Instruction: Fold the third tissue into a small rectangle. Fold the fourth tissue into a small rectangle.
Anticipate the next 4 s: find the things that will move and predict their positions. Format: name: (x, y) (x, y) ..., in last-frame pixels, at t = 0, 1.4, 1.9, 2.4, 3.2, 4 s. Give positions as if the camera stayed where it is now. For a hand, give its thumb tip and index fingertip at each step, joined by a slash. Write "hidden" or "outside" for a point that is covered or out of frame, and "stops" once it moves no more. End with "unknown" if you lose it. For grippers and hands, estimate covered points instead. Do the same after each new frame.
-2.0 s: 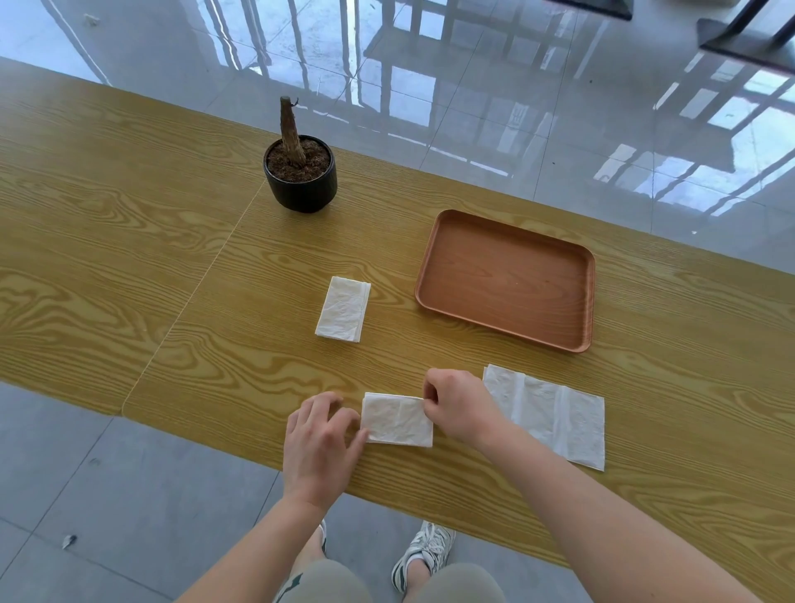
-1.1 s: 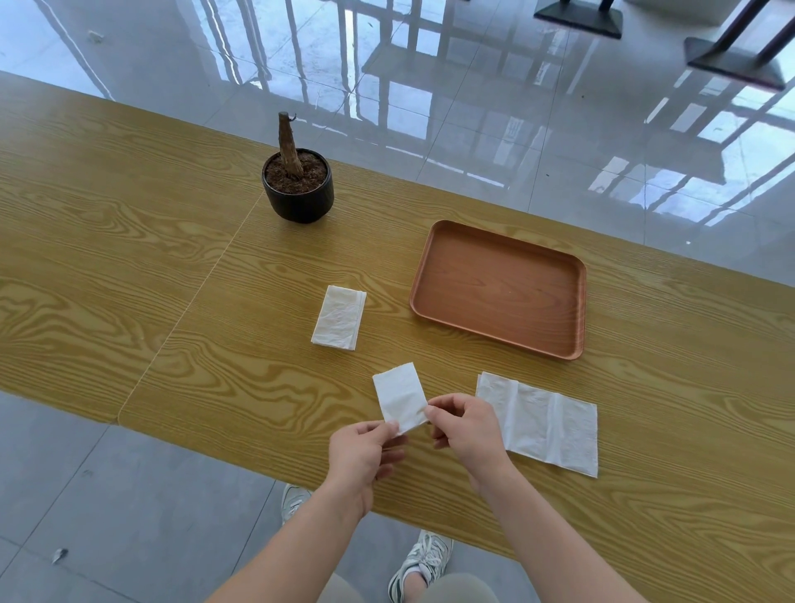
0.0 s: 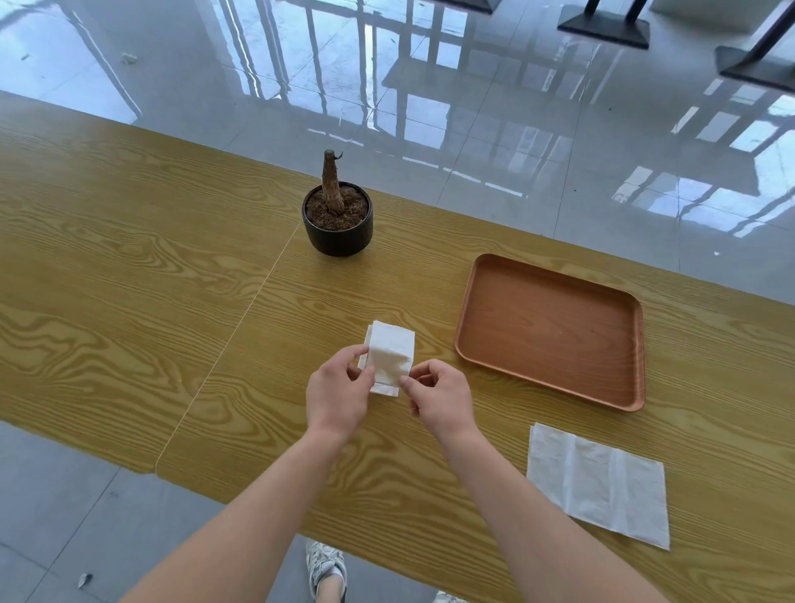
white paper tissue: (598, 484) (598, 484) (598, 484) (585, 477) (576, 498) (521, 496)
left hand: (371, 364)/(369, 346) (364, 380)/(358, 369) (455, 436)/(450, 428) (540, 504)/(534, 499) (533, 461)/(539, 467) (473, 483)/(475, 453)
right hand: (400, 379)/(406, 383) (398, 377)/(401, 383) (538, 452)/(541, 459) (647, 552)/(649, 524) (654, 511)/(646, 509) (588, 481)/(591, 484)

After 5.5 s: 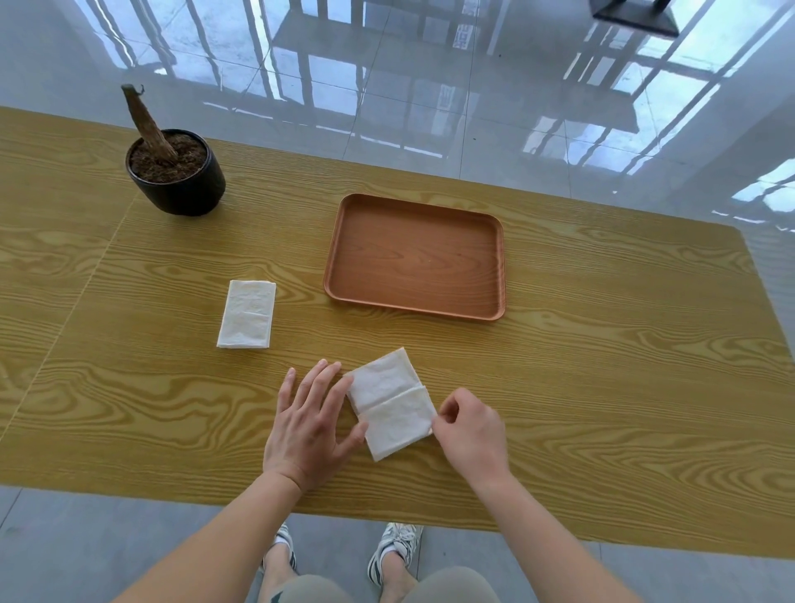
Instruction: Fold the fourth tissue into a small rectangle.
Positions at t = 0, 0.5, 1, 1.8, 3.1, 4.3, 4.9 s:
white paper tissue: (391, 403) (381, 409) (380, 409) (386, 411) (386, 429) stops
left hand: (362, 421)/(346, 378) (357, 404)/(337, 368) (359, 401)/(338, 362) (361, 390)/(362, 389) (393, 485)/(376, 419) (375, 444)/(367, 422) (357, 442)/(345, 417)
right hand: (439, 418)/(442, 418) (423, 401)/(422, 393) (413, 369)/(412, 368) (411, 385)/(410, 381) (389, 467)/(397, 409) (409, 436)/(409, 409) (417, 415)/(415, 387)

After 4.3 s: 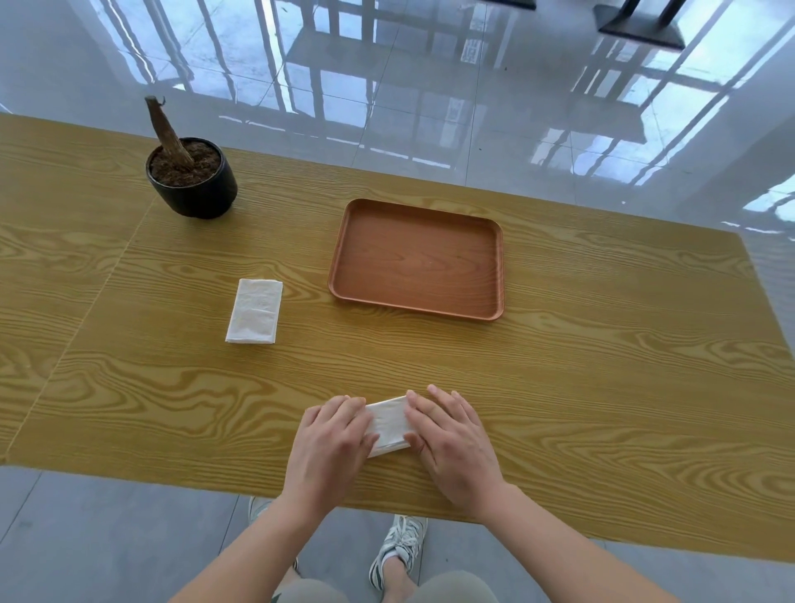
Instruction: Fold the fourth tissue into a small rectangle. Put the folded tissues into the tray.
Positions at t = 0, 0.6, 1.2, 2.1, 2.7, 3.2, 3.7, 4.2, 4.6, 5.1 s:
white paper tissue: (389, 425) (385, 425) (385, 431) (327, 357) (256, 302) (255, 310) (255, 311) (254, 311) hidden hidden
left hand: (374, 437)/(367, 416) (357, 435)/(346, 411) (354, 441)/(345, 415) (317, 386)/(314, 382) (234, 317)/(233, 317) (237, 327)/(236, 325) (234, 327)/(228, 324) (240, 348)/(241, 361) (243, 345)/(245, 353) (230, 323)/(226, 323)
right hand: (407, 430)/(408, 405) (415, 410)/(414, 383) (413, 402)/(405, 403) (348, 388)/(355, 387) (267, 328)/(270, 331) (268, 333)/(270, 336) (269, 333)/(273, 337) (281, 291)/(287, 279) (270, 288)/(277, 287) (279, 295)/(295, 311)

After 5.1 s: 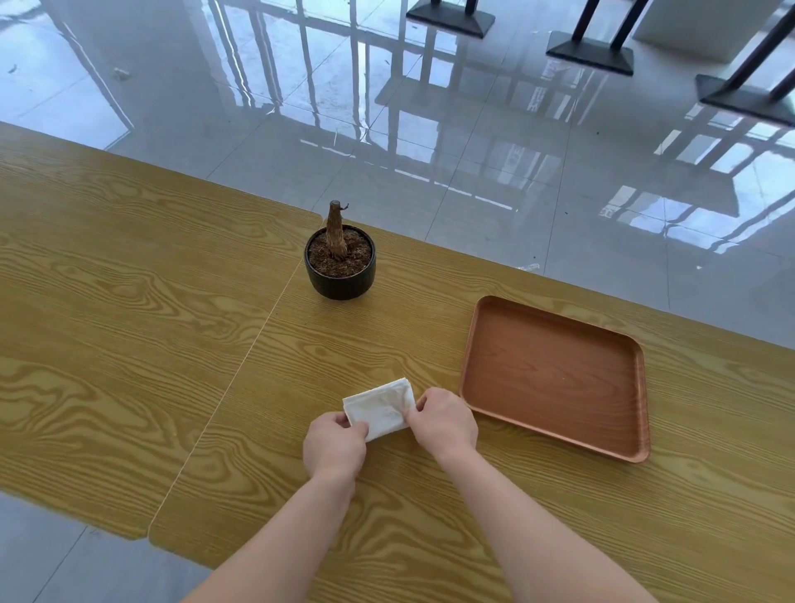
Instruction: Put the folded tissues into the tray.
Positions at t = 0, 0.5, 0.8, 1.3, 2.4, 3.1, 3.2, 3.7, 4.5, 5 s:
stack of folded white tissues: (379, 409) (379, 410) (379, 409) (382, 408) (409, 420) (517, 403) (529, 401) (527, 369) (515, 351) (517, 351)
left hand: (362, 421)/(357, 419) (364, 419)/(350, 415) (368, 414)/(358, 424) (361, 419)/(354, 415) (380, 429)/(387, 413) (493, 410)/(494, 394) (503, 408)/(504, 392) (503, 375)/(500, 361) (488, 354)/(491, 356) (490, 360)/(496, 348)
right hand: (409, 395)/(420, 411) (409, 405)/(416, 418) (408, 407)/(415, 417) (408, 409)/(416, 417) (434, 437)/(445, 444) (543, 420)/(552, 426) (554, 417)/(561, 422) (553, 383)/(560, 388) (538, 365)/(544, 371) (536, 369)/(546, 366)

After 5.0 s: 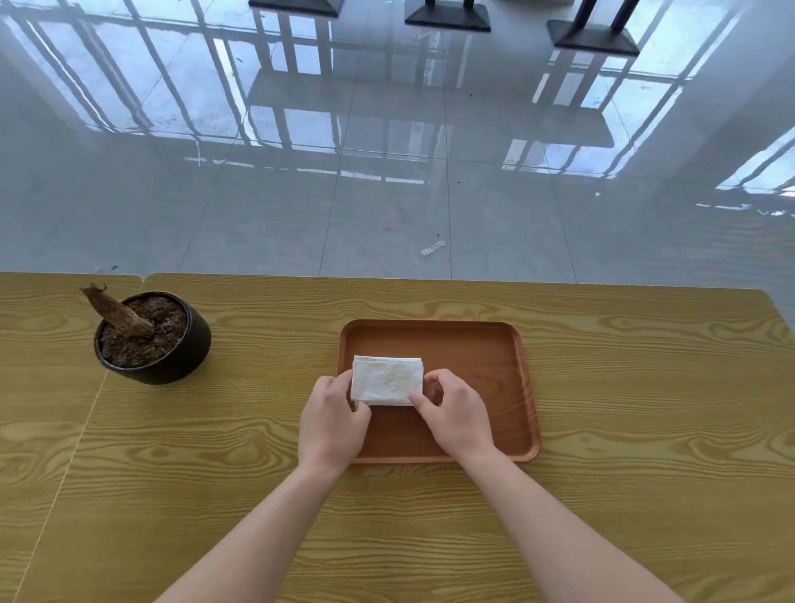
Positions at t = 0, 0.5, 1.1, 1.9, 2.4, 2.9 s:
stack of folded white tissues: (386, 380) (385, 380) (382, 371) (377, 349) (377, 342) (377, 342)
left hand: (359, 401)/(364, 384) (344, 424)/(328, 391) stops
right hand: (412, 393)/(424, 385) (397, 415)/(399, 394) (395, 393)/(398, 389) (389, 370)/(392, 368) (391, 363)/(393, 361) (390, 367)/(390, 353)

